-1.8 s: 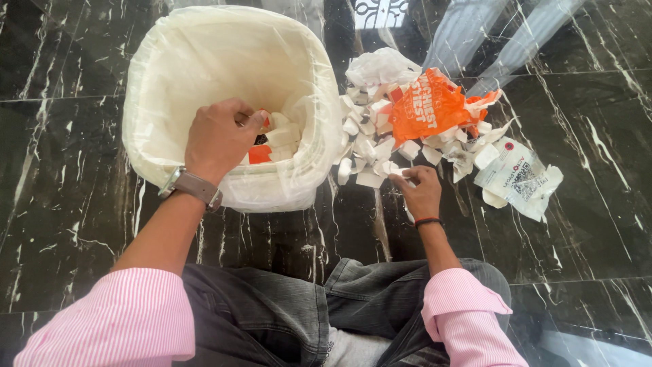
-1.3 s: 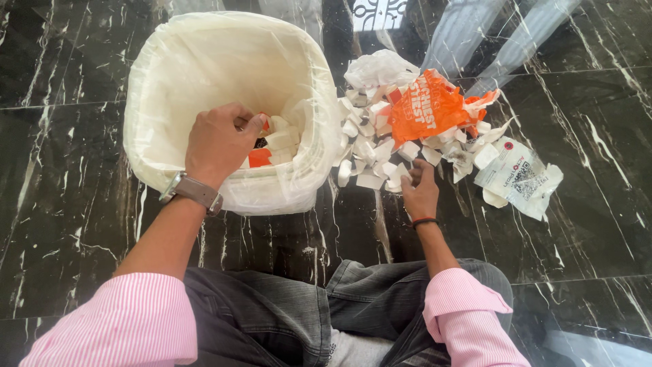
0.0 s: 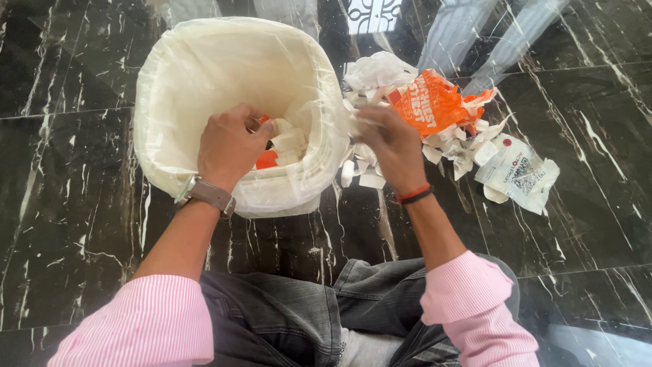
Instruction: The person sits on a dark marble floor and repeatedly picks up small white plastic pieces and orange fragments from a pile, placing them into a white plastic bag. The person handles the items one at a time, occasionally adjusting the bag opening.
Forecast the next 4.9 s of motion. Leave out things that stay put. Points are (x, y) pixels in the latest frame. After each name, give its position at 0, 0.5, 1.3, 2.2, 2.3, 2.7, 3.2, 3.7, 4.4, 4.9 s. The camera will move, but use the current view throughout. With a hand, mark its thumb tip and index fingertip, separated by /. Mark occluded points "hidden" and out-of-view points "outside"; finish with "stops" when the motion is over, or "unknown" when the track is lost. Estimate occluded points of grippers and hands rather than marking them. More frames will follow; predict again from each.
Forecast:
small white plastic piece: (351, 122) (263, 116) (266, 121) (262, 119) (264, 118) (260, 122) hidden hidden hidden hidden
small white plastic piece: hidden hidden (391, 171) (387, 173) (387, 172) (389, 112) (275, 115) (270, 122) (271, 125) (265, 122)
small white plastic piece: (372, 180) (372, 180) (372, 180) (372, 180) (372, 180) (372, 180) (372, 180) (372, 180) (372, 180) (381, 196)
left hand: (273, 124)/(261, 120) (274, 126)/(273, 101) (282, 130)/(269, 123) (279, 127)/(267, 122) (278, 127)/(266, 127) (276, 131)/(259, 128) (284, 128)/(275, 96) (267, 125)/(263, 117) (269, 126)/(262, 120) (273, 129)/(260, 114)
right hand: (363, 131)/(360, 117) (267, 113)/(269, 106) (381, 194)/(389, 178) (391, 179)/(400, 170) (387, 179)/(395, 177) (378, 112)/(393, 102) (277, 97)/(291, 91) (376, 169)/(381, 157) (379, 201)/(384, 185) (382, 201)/(386, 195)

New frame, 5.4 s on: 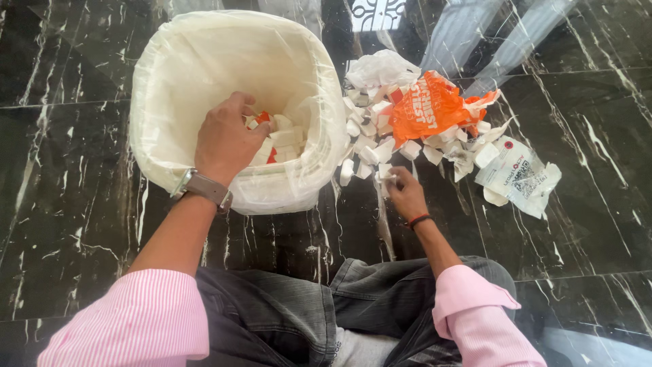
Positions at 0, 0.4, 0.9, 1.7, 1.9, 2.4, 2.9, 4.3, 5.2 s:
small white plastic piece: (387, 183) (351, 108) (265, 109) (248, 110) hidden hidden hidden hidden hidden
small white plastic piece: (385, 170) (385, 170) (385, 170) (385, 170) (385, 170) (402, 182) (398, 157) (261, 110) (261, 113)
left hand: (267, 124)/(252, 104) (272, 122)/(255, 107) (276, 124)/(269, 91) (262, 117)/(242, 85) (261, 122)/(240, 89) (262, 118)/(244, 98) (261, 115)/(244, 97) (259, 113)/(256, 107) (262, 119)/(255, 112)
right hand: (388, 183)/(390, 174) (366, 120)/(354, 100) (269, 112)/(270, 64) (388, 192)/(388, 187) (382, 196)/(384, 185) (404, 180)/(406, 173) (399, 162)/(401, 147) (375, 123)/(376, 118) (408, 197)/(413, 190)

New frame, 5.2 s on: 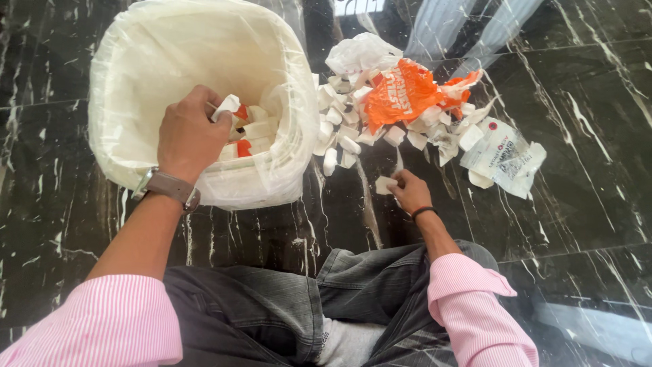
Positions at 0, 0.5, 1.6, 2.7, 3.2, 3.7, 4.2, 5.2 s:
small white plastic piece: (385, 185) (368, 128) (219, 95) (230, 115) hidden hidden hidden hidden
white printed packet with QR code: (503, 156) (503, 156) (503, 156) (500, 149) (423, 120) (389, 155) (391, 147) (392, 157)
left hand: (225, 113)/(218, 106) (225, 113)/(210, 91) (234, 110)/(218, 96) (229, 119)/(207, 91) (230, 111)/(209, 93) (233, 107)/(213, 91) stops
right hand: (389, 186)/(394, 179) (367, 135)/(377, 123) (265, 144)/(268, 95) (453, 165)/(485, 151) (425, 148)/(443, 136) (417, 169)/(407, 152) (401, 160)/(412, 144) (411, 162)/(407, 159)

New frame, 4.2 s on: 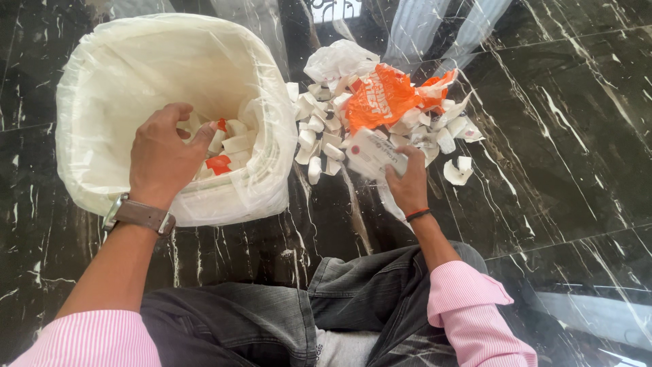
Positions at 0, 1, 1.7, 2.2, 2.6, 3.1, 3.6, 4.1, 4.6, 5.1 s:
white printed packet with QR code: (376, 156) (378, 166) (380, 155) (202, 59) (97, 120) (158, 121) (204, 128) stops
curved white plastic piece: (455, 174) (455, 174) (455, 174) (455, 174) (455, 174) (455, 174) (432, 172) (409, 170) (405, 159) (398, 164)
left hand: (213, 127)/(191, 112) (213, 128)/(192, 112) (211, 125)/(190, 111) (214, 134)/(153, 82) (204, 138)/(150, 68) (195, 138)/(168, 118) (196, 118)/(178, 111) (193, 111)/(188, 119) stops
right hand: (388, 167)/(397, 150) (397, 168)/(393, 164) (394, 163)/(403, 166) (276, 57)/(261, 34) (182, 119)/(170, 85) (287, 124)/(290, 97) (427, 173)/(442, 165) (405, 176)/(419, 166) (407, 168)/(413, 167) (412, 167)/(416, 158)

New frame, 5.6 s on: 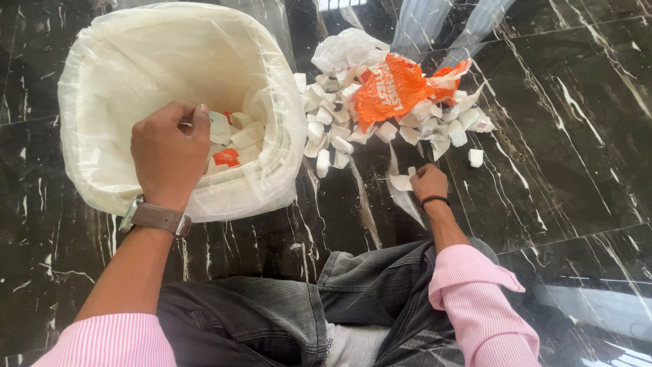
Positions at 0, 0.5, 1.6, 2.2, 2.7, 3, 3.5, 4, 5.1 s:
curved white plastic piece: (401, 181) (394, 177) (387, 166) stops
right hand: (416, 177)/(419, 174) (407, 181)/(412, 175) (383, 187)/(386, 186) (401, 185)/(403, 183) (393, 195)/(393, 195) (393, 176)/(395, 175) (386, 179)/(387, 176) (368, 187)/(371, 187) (400, 172)/(407, 170)

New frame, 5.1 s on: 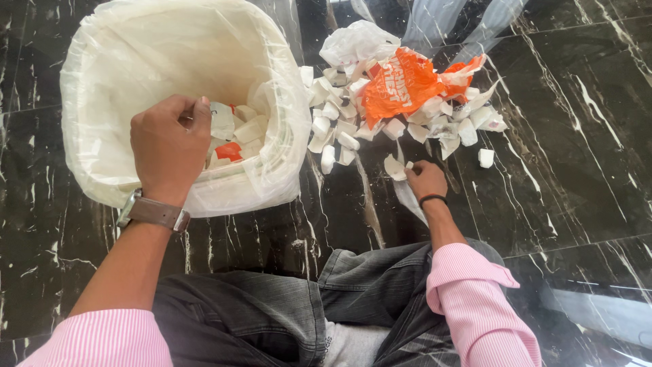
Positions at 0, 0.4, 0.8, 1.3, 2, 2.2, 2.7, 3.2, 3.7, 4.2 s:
curved white plastic piece: (395, 168) (393, 161) (357, 60) (210, 91) hidden hidden hidden hidden hidden hidden
small white plastic piece: (346, 156) (346, 156) (346, 156) (346, 156) (346, 156) (346, 156) (365, 170) (375, 156) (308, 67) (215, 105)
left hand: (206, 100)/(199, 113) (205, 98)/(199, 114) (204, 102)/(200, 111) (209, 114)/(208, 132) (211, 110)/(207, 136) (217, 108)/(210, 133) (219, 106)/(213, 129) (213, 106)/(207, 132) (229, 113)/(201, 91) (219, 109)/(214, 108)
right hand: (406, 170)/(414, 168) (404, 162)/(410, 162) (374, 50)/(388, 59) (216, 55)/(220, 28) (359, 184)/(362, 174) (347, 193)/(348, 173) (370, 167)/(370, 165) (392, 155)/(388, 156) (350, 85)/(331, 72) (322, 106)/(313, 98)

